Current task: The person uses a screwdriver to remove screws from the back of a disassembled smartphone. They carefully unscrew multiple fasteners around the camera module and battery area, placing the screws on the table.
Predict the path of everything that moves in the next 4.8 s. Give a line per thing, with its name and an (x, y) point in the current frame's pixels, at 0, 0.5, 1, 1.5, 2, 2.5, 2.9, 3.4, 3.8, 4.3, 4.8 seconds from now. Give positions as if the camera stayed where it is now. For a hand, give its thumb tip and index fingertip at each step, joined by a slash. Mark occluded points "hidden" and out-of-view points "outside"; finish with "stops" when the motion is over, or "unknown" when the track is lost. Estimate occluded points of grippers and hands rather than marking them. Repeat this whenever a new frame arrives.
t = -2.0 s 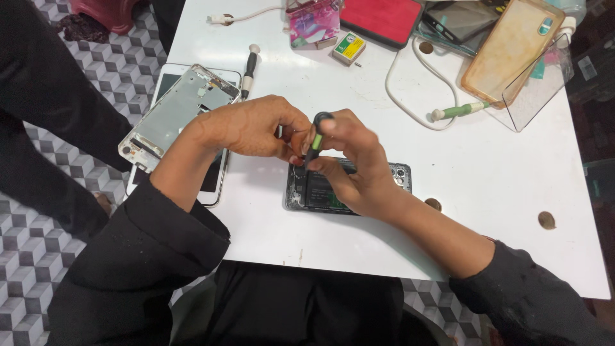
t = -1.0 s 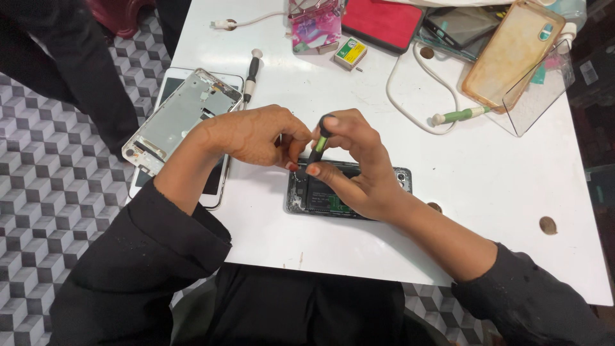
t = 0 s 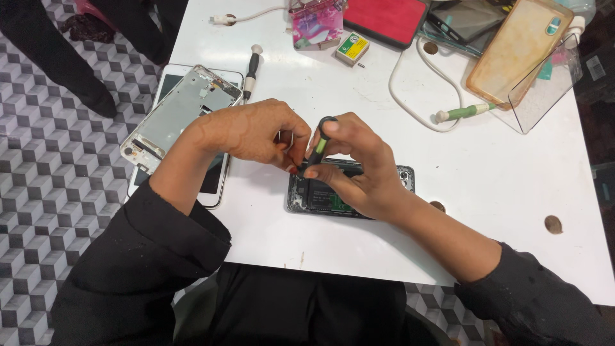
black and green screwdriver: (318, 152) (325, 148) (328, 146) (330, 146) (333, 144) (323, 147) (325, 152) (322, 155) (324, 154) stops
left hand: (289, 171)/(294, 166) (289, 178)/(297, 169) (297, 188)/(298, 167) (300, 183)/(301, 171) (301, 177)/(302, 169) (294, 170)/(298, 163) (291, 186)/(296, 173) (293, 190)/(289, 175) (293, 196)/(295, 179) (297, 200)/(294, 177) (300, 200)/(293, 183)
right hand: (310, 168)/(326, 123) (325, 156)/(343, 117) (326, 154)/(350, 115) (327, 156)/(353, 115) (331, 152)/(357, 111) (319, 159)/(338, 114) (322, 162)/(343, 114) (320, 168)/(337, 116) (321, 169)/(339, 114) (323, 166)/(344, 111) (324, 165)/(346, 111)

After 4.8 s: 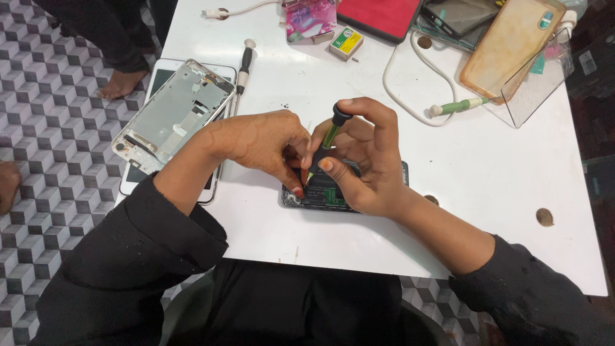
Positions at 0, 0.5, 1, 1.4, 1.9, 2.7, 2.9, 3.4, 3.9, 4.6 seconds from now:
black and green screwdriver: (325, 147) (326, 145) (328, 136) (310, 149) (311, 159) (307, 171) (305, 175) (303, 187) (309, 164) (236, 216)
left hand: (298, 197)/(291, 180) (300, 194)/(294, 182) (284, 119)/(283, 113) (281, 106)/(281, 105) (297, 136)/(288, 120) (298, 145)/(288, 132) (296, 148)/(288, 133) (272, 189)/(287, 180) (287, 133)/(302, 133) (290, 103)/(298, 101)
right hand: (321, 161)/(344, 107) (322, 160)/(344, 104) (326, 151)/(342, 104) (308, 167)/(309, 120) (305, 185)/(323, 114) (298, 197)/(315, 144) (308, 182)/(314, 140) (307, 198)/(313, 175) (310, 175)/(327, 128) (292, 191)/(283, 161)

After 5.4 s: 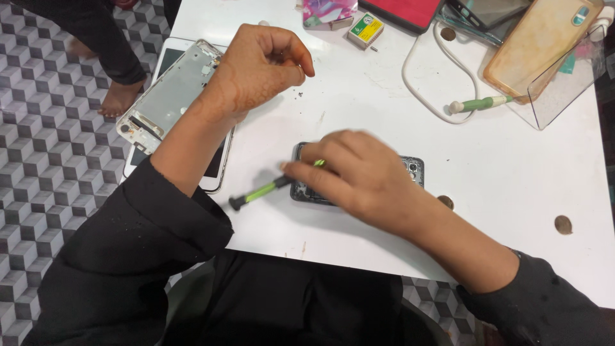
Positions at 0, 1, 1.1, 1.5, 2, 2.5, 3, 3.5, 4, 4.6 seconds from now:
black and green screwdriver: (277, 185) (332, 158) (331, 160) (325, 182) (317, 180) (317, 183) (318, 183) (315, 189) (313, 192) (317, 179)
left hand: (299, 80)/(308, 76) (301, 83)/(309, 78) (301, 83)/(309, 79) (303, 87)/(312, 82) (301, 176)/(318, 173) (285, 202)/(297, 193) (297, 195)/(309, 190) (294, 196)/(308, 190) (291, 201)/(300, 195) (228, 161)/(247, 148)
right hand: (308, 177)/(287, 163) (323, 184)/(344, 104) (321, 184)/(345, 104) (316, 209)/(321, 157) (315, 203)/(313, 177) (313, 208)/(322, 180) (316, 205)/(326, 182) (307, 220)/(315, 197) (314, 222)/(322, 189) (312, 201)/(320, 173)

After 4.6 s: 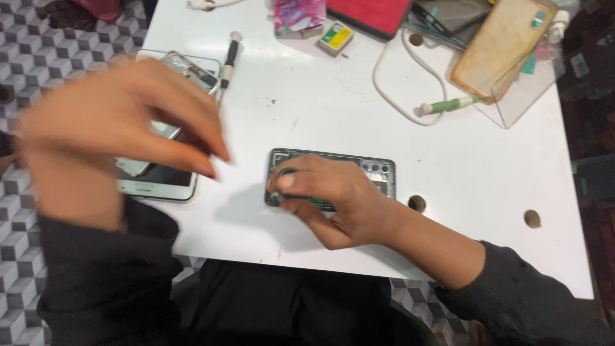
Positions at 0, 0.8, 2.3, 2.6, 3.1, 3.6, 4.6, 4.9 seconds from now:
black and green screwdriver: (283, 185) (276, 194) (275, 193) (281, 189) (281, 190) (281, 190) (284, 191) (294, 178)
left hand: (198, 171)/(217, 158) (259, 229)/(257, 205) (272, 228)/(265, 206) (272, 236)/(263, 205) (277, 228)/(268, 203) (276, 225)/(268, 205) (276, 217)/(272, 205) (270, 214)/(266, 205)
right hand: (283, 207)/(282, 179) (278, 211)/(279, 173) (279, 211)/(270, 170) (288, 203)/(282, 163) (283, 203)/(283, 163) (284, 205)/(282, 165) (285, 204)/(288, 169) (293, 190)/(309, 153)

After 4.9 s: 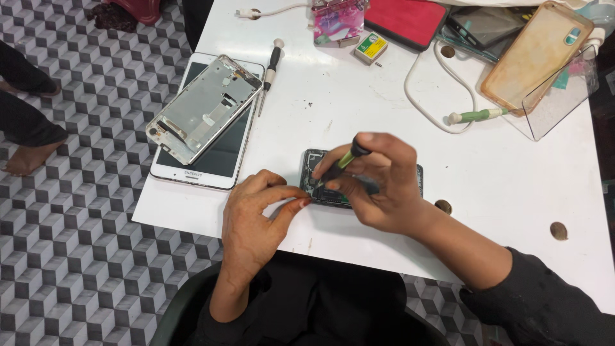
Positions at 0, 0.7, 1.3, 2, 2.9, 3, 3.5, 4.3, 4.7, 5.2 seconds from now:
black and green screwdriver: (340, 165) (362, 116) (358, 120) (361, 120) (362, 131) (363, 131) (370, 131) (373, 137) stops
left hand: (307, 202)/(303, 193) (298, 100)/(296, 102) (306, 97)/(311, 95) (306, 186)/(323, 146) (298, 192)/(318, 141) (317, 150)/(320, 112) (303, 90)/(306, 93) (289, 93)/(313, 96) (292, 93)/(315, 96) (308, 99)/(310, 105)
right hand: (334, 178)/(361, 141) (350, 136)/(382, 72) (347, 143)/(373, 78) (345, 136)/(390, 80) (357, 127)/(390, 101) (357, 127)/(391, 102) (365, 119)/(380, 84) (365, 119)/(373, 89) stops

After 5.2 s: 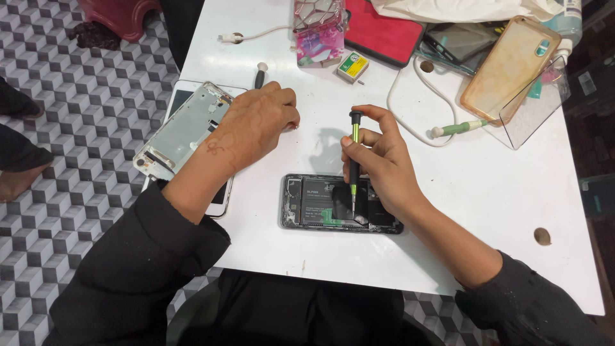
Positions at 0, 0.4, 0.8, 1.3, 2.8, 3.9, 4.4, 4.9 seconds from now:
black and green screwdriver: (355, 160) (353, 160) (353, 158) (352, 175) (387, 130) (396, 144) (394, 138) (399, 139)
opened black smartphone: (342, 204) (342, 204) (342, 204) (341, 200) (321, 191) stops
left hand: (289, 122)/(291, 127) (287, 123)/(287, 124) (274, 117)/(286, 109) (303, 113)/(292, 114) (341, 196)/(337, 166) (332, 226)/(343, 189) stops
right hand: (344, 142)/(351, 111) (343, 143)/(349, 112) (347, 141)/(350, 113) (338, 240)/(316, 144) (369, 136)/(368, 131) (382, 156)/(379, 147) (378, 150)/(380, 138) (383, 152)/(379, 139)

